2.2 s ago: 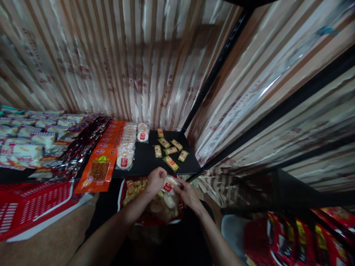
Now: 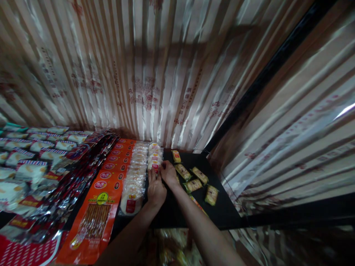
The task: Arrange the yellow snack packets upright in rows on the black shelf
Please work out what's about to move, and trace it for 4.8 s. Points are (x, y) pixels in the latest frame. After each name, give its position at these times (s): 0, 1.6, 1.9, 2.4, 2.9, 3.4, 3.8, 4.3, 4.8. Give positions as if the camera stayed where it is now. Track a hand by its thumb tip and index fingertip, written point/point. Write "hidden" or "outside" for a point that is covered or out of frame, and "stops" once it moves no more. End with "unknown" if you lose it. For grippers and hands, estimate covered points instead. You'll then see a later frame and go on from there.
round white rice cracker packet: hidden hidden hidden outside outside (178, 227) (158, 184) (155, 173) (155, 173)
left hand: (158, 184)/(161, 170) outside outside outside outside (166, 230)/(163, 212) (163, 209)/(161, 190) (161, 197)/(159, 181) (162, 197)/(157, 181)
right hand: (162, 166)/(161, 165) outside outside outside outside (185, 227)/(187, 225) (165, 181)/(165, 181) (162, 172)/(162, 172) (162, 171)/(162, 169)

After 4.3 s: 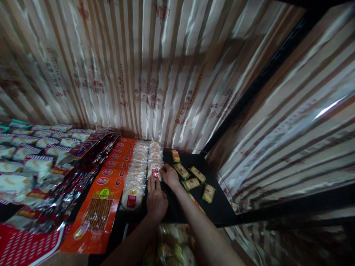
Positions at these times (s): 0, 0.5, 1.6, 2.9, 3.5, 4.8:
round white rice cracker packet: hidden hidden hidden (179, 242) (159, 192) (155, 180)
left hand: (160, 194)/(159, 178) (161, 194)/(157, 179) outside (167, 239)/(168, 232) (159, 220)/(160, 198) (166, 226)/(173, 215)
right hand: (162, 170)/(161, 171) (162, 169)/(161, 168) outside (190, 252)/(189, 241) (165, 190)/(165, 188) (176, 199)/(173, 191)

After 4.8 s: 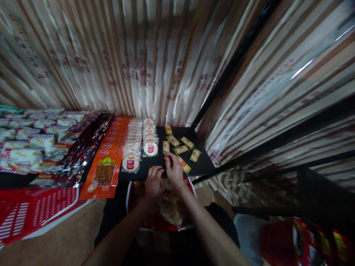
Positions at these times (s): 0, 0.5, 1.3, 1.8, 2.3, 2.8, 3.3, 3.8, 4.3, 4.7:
round white rice cracker packet: hidden hidden hidden (160, 202) (162, 196) (162, 199) (159, 169) (153, 156) (151, 152) (150, 152)
left hand: (160, 177)/(165, 170) (167, 223)/(171, 211) (162, 215)/(166, 206) (151, 197)/(156, 199) (156, 200)/(155, 194) (158, 199)/(164, 192) (153, 181)/(157, 169) (149, 173)/(152, 161) (149, 169)/(152, 159) (152, 171)/(154, 161)
right hand: (168, 158)/(165, 154) (176, 210)/(173, 208) (169, 202)/(164, 199) (167, 205)/(165, 201) (169, 200)/(166, 198) (167, 202)/(165, 191) (163, 170)/(162, 169) (157, 156)/(157, 155) (157, 155)/(157, 153) (160, 161)/(159, 158)

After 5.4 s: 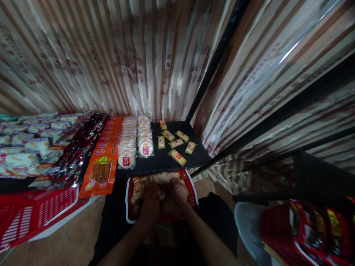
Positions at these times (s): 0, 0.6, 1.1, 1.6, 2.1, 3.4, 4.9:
round white rice cracker packet: hidden (170, 187) (162, 189) (149, 167) (146, 155) stops
left hand: (157, 202)/(163, 194) (161, 194)/(161, 183) (156, 189)/(157, 185) (146, 179)/(143, 166) (147, 173)/(149, 160) (170, 218)/(176, 208) (151, 192)/(150, 188)
right hand: (173, 185)/(170, 183) (179, 188)/(176, 190) (171, 187)/(171, 183) (156, 166)/(156, 166) (153, 155)/(152, 153) unknown

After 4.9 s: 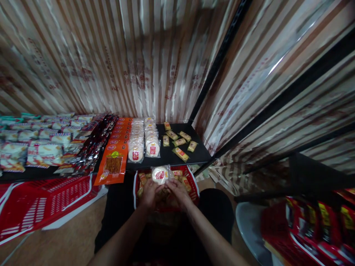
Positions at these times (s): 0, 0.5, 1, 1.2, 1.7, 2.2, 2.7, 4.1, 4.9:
round white rice cracker packet: (160, 175) (161, 170) (155, 156) (154, 156) (154, 154) (154, 153) (154, 150) (154, 144) (155, 146)
left hand: (158, 182)/(158, 179) (156, 184)/(155, 180) (154, 166)/(157, 158) (154, 165)/(158, 158) (155, 164)/(158, 156) (155, 164)/(155, 155) (155, 161)/(155, 151) (156, 155)/(155, 145) (160, 156)/(155, 145)
right hand: (167, 180)/(166, 179) (167, 169)/(167, 167) (160, 153)/(158, 152) (159, 151)/(157, 150) (158, 153)/(157, 147) (158, 152)/(160, 145) (158, 149)/(159, 142) (151, 118)/(149, 120) (149, 116)/(149, 120)

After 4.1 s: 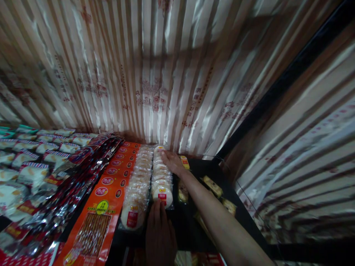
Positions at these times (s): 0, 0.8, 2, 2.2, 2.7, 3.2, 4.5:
left hand: (164, 221)/(164, 203) (170, 223)/(164, 203) (166, 226)/(168, 210) (168, 234)/(171, 218) outside outside outside
right hand: (162, 153)/(159, 152) (160, 147)/(158, 151) (195, 200)/(187, 190) (214, 245)/(207, 229) outside/(215, 256) outside/(184, 263) outside

